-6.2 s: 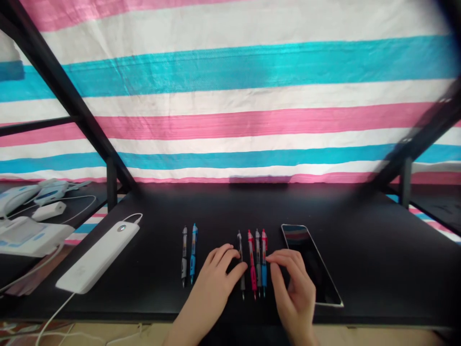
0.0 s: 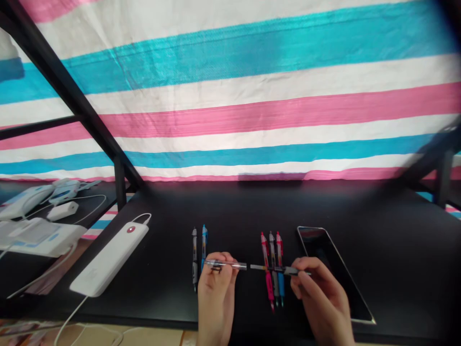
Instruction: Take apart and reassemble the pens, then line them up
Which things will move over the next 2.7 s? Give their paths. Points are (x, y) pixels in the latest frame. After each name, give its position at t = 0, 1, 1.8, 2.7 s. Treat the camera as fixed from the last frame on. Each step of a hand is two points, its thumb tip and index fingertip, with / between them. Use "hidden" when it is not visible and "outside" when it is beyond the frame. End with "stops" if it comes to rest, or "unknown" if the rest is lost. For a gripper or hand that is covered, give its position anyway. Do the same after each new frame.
left hand: (228, 264)/(224, 261) (231, 261)/(227, 260) (239, 266)/(235, 266) (237, 263)/(232, 262)
right hand: (300, 269)/(297, 266) (298, 274)/(299, 272) (287, 278)/(285, 263) (276, 280)/(275, 273)

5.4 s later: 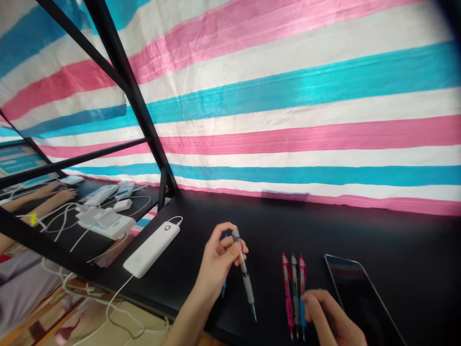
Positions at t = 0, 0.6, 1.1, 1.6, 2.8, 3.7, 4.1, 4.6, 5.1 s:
gray grip pen: (245, 274) (230, 270) (232, 253) stops
pink grip pen: (287, 292) (287, 292) (287, 292) (279, 297) (271, 285) stops
left hand: (243, 240)/(234, 229) (241, 250)/(242, 234) (272, 290)/(289, 288) (279, 290)/(290, 299) (262, 273)/(256, 268) (261, 271)/(252, 273) stops

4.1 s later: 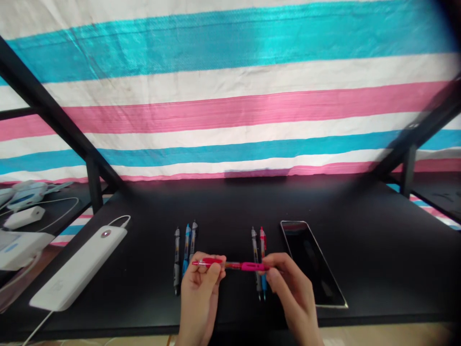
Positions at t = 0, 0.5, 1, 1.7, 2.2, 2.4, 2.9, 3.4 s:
left hand: (220, 261)/(214, 265) (221, 261)/(216, 262) (220, 261)/(216, 263) (221, 267)/(212, 255) (214, 260)/(206, 255) (214, 261)/(206, 256) (213, 263)/(207, 258) (218, 264)/(213, 264)
right hand: (267, 264)/(261, 271) (267, 262)/(269, 288) (265, 266)/(262, 270) (268, 267)/(267, 269) (288, 266)/(284, 267) (287, 268)/(284, 269) (287, 269)/(285, 269) (262, 278)/(260, 271)

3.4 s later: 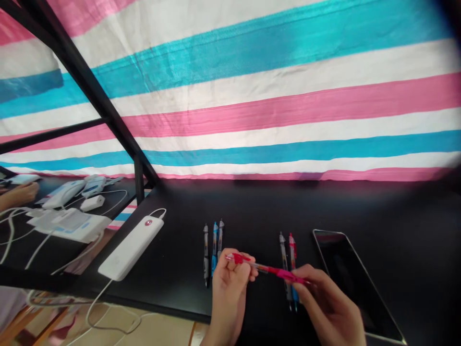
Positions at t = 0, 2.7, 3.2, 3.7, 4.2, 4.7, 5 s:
pink grip pen: (264, 268) (226, 273) (223, 242) (219, 241) (221, 241) (220, 249) (221, 252)
left hand: (249, 262)/(243, 261) (225, 239)/(219, 222) (231, 214)/(224, 205) (228, 216)/(223, 206) (230, 219)/(226, 207) (228, 227)/(229, 218) (228, 232)/(228, 220)

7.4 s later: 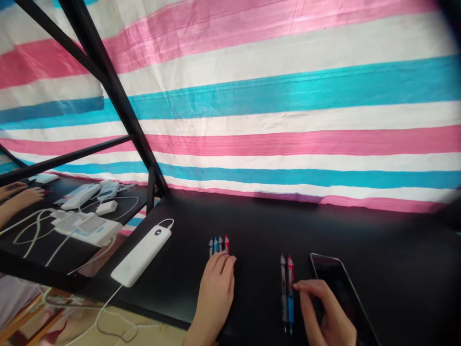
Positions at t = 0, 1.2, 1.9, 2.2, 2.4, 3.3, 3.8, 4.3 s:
gray grip pen: (284, 292) (272, 287) (261, 283) (263, 290) (262, 289) (262, 286) (264, 287) (268, 289)
left hand: (229, 269)/(239, 258) (263, 283)/(274, 288) (247, 277)/(243, 271) (251, 285)/(245, 281) (249, 279)/(244, 278) (246, 279)/(244, 277) (248, 282)/(246, 275) (248, 283)/(245, 276)
right hand: (303, 292)/(297, 292) (288, 290)/(282, 296) (287, 293)/(277, 286) (292, 297)/(283, 290) (292, 299)/(285, 289) (297, 298)/(291, 302) (296, 299)/(291, 295) (299, 299)/(298, 297)

